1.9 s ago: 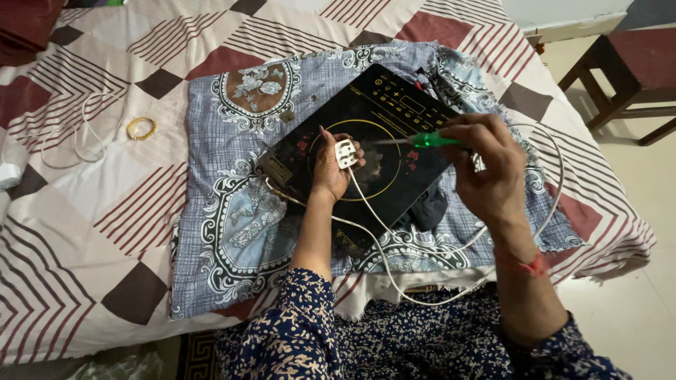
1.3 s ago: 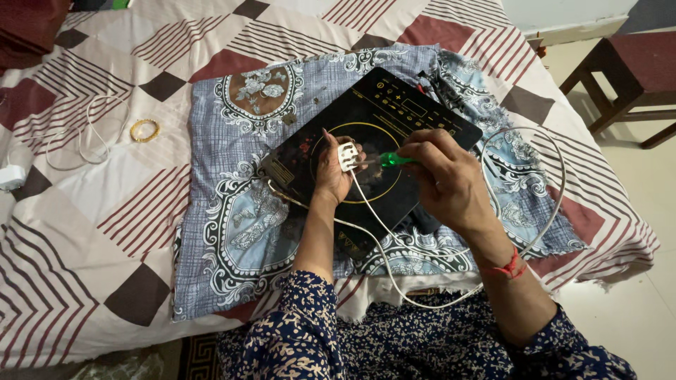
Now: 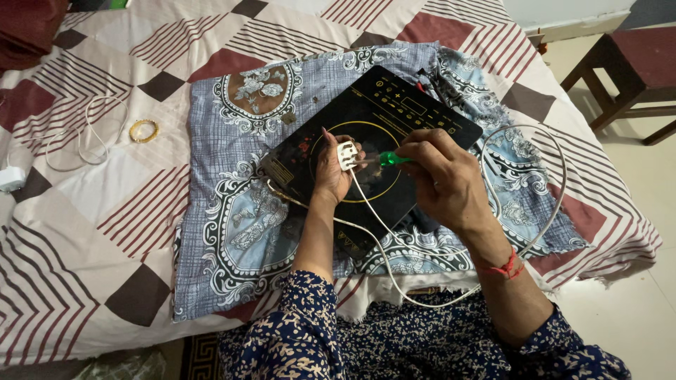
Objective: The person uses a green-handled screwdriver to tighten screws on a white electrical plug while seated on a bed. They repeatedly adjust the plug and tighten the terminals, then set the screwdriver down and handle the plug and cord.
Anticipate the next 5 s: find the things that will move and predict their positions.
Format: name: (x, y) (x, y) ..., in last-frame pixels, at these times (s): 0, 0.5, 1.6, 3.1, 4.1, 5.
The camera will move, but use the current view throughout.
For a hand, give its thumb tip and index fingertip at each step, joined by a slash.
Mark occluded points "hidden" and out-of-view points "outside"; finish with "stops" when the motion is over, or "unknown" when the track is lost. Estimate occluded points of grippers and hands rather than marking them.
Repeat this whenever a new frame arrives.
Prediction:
green-handled screwdriver: (388, 158) (385, 161) (381, 170) (380, 171) (393, 168) (387, 175)
right hand: (407, 162)/(401, 153) (405, 164)/(398, 153) (385, 176)/(392, 161) (369, 174)/(388, 166) (406, 178)/(407, 165) (394, 186)/(398, 171)

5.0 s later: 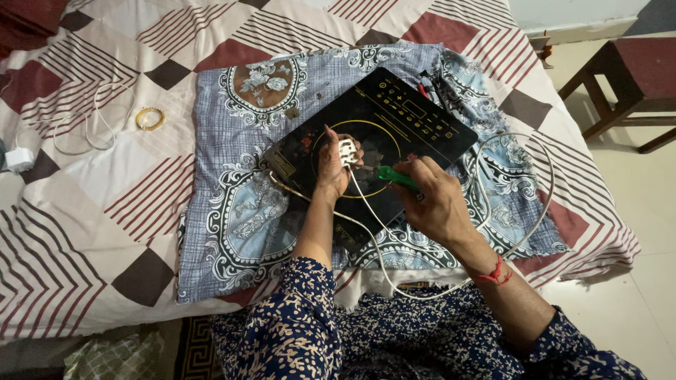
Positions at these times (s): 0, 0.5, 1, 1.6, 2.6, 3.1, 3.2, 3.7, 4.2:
green-handled screwdriver: (387, 173) (389, 170) (383, 163) (379, 160) (376, 166) (375, 167) (378, 160) (376, 164) (381, 162)
right hand: (393, 184)/(397, 170) (398, 179)/(404, 165) (389, 171)/(394, 161) (379, 168)/(393, 162) (382, 176)/(388, 160) (382, 175)/(388, 156) (386, 169)/(397, 157) (379, 170)/(390, 157) (385, 169)/(399, 159)

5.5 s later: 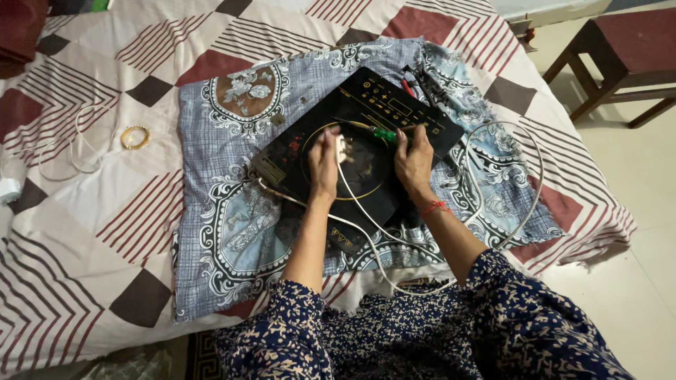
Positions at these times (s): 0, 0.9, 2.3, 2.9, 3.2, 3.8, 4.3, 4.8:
green-handled screwdriver: (380, 133) (364, 141) stops
white electrical plug with cord: (340, 149) (341, 168) (341, 168) (343, 163) (340, 160) (338, 158) (340, 162) (343, 164)
left hand: (329, 133)/(342, 129) (316, 142)/(346, 155) (323, 143)/(343, 154) (325, 144)/(347, 151) (320, 143)/(343, 150) (322, 143)/(345, 149) (317, 143)/(345, 149) (323, 142)/(349, 150)
right hand: (399, 131)/(405, 132) (363, 188)/(363, 173) (371, 170)/(369, 165) (342, 172)/(346, 168) (338, 167)/(344, 163) (336, 165)/(342, 162) (337, 178)/(344, 165) (342, 182)/(342, 169)

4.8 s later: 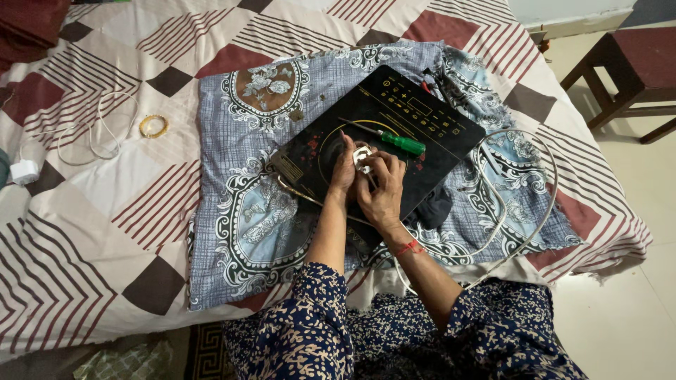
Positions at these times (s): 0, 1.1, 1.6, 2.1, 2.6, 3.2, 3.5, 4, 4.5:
green-handled screwdriver: (387, 136) (387, 136) (396, 149) (389, 153) (386, 155) (391, 152) (386, 145) (383, 150) (388, 157)
right hand: (362, 175)/(363, 162) (406, 147)/(403, 130) (414, 142)/(405, 134) (407, 156)/(399, 141) (409, 159)/(396, 152) (401, 151)/(405, 141) (392, 150)/(400, 124) (386, 159)/(391, 140) (402, 159)/(398, 148)

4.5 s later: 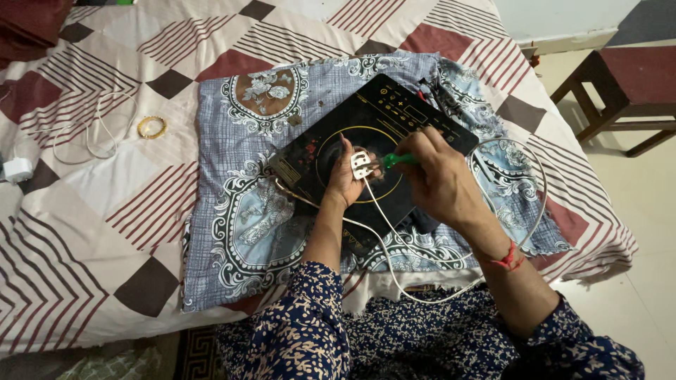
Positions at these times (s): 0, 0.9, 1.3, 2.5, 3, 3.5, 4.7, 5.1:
green-handled screwdriver: (391, 160) (387, 159) (376, 155) hidden (442, 159) (458, 162) (462, 166) (454, 171)
left hand: (341, 140)/(361, 151) (342, 139)/(363, 152) (342, 139)/(360, 150) (343, 139)/(363, 144) (336, 137)/(361, 150) (350, 149)/(366, 155) (354, 139)/(378, 152) (352, 139)/(373, 150)
right hand: (405, 163)/(402, 152) (393, 165)/(397, 154) (374, 159)/(390, 148) (351, 166)/(363, 150) (481, 146)/(474, 158) (459, 178)/(465, 176) (452, 181)/(461, 174) (453, 188)/(461, 172)

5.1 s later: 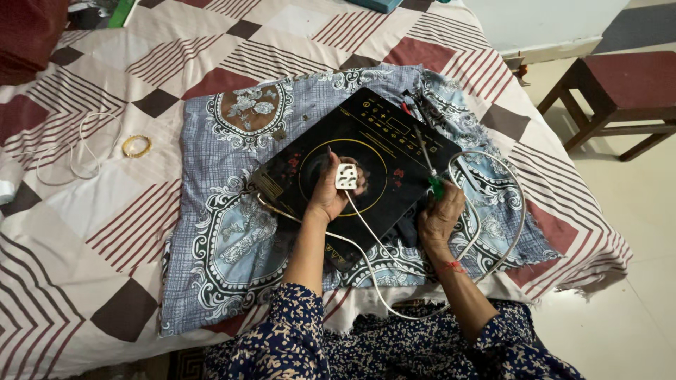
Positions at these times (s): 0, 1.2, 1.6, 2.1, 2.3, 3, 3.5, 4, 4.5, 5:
green-handled screwdriver: (434, 180) (400, 190) (400, 188) (397, 187) (396, 186) (395, 187) (395, 184) (390, 173) (393, 173) (381, 182)
left hand: (329, 152)/(352, 162) (341, 162)/(343, 163) (343, 164)/(343, 164) (344, 164)/(343, 165) (344, 164)/(344, 164) (345, 165)/(343, 166) (345, 164)/(343, 164) (343, 159)/(341, 167) (347, 163)/(343, 170) (338, 159)/(339, 167)
right hand: (434, 198)/(441, 181) (414, 201)/(418, 188) (416, 194)/(421, 186) (414, 190)/(417, 184) (412, 190)/(416, 184) (412, 190)/(417, 184) (410, 186)/(416, 179) (410, 182)/(405, 173) (416, 181)/(404, 170) (401, 187)/(400, 178)

